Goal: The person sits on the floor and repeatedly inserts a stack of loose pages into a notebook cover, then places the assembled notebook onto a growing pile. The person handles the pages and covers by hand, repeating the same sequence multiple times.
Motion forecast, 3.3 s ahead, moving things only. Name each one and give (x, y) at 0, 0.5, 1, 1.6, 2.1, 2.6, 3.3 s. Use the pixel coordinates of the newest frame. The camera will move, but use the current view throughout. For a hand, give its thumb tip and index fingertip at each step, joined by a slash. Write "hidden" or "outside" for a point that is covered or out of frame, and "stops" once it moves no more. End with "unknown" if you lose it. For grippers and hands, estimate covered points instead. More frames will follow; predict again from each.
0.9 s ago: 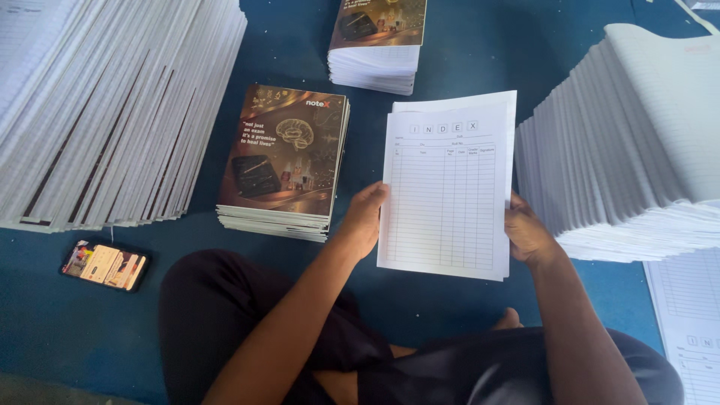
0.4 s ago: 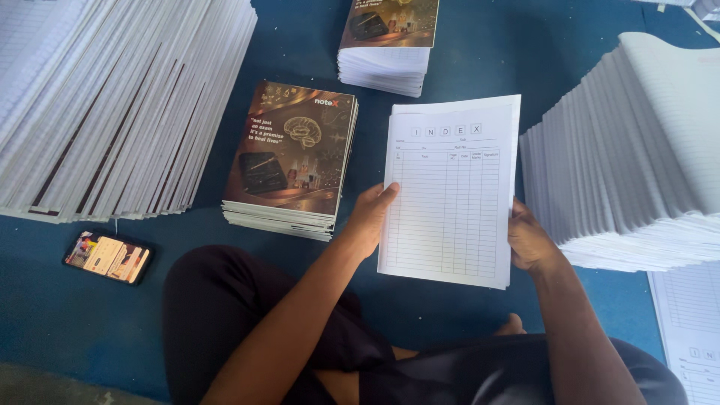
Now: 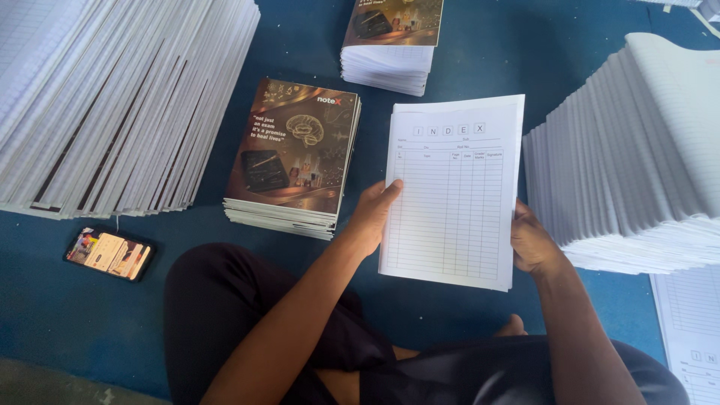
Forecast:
right hand: (482, 217)/(480, 197) (480, 217)/(481, 197) (481, 219)/(481, 199) (478, 221)/(477, 201) (477, 224)/(480, 205) (475, 222)/(474, 205) (504, 180)/(460, 187)

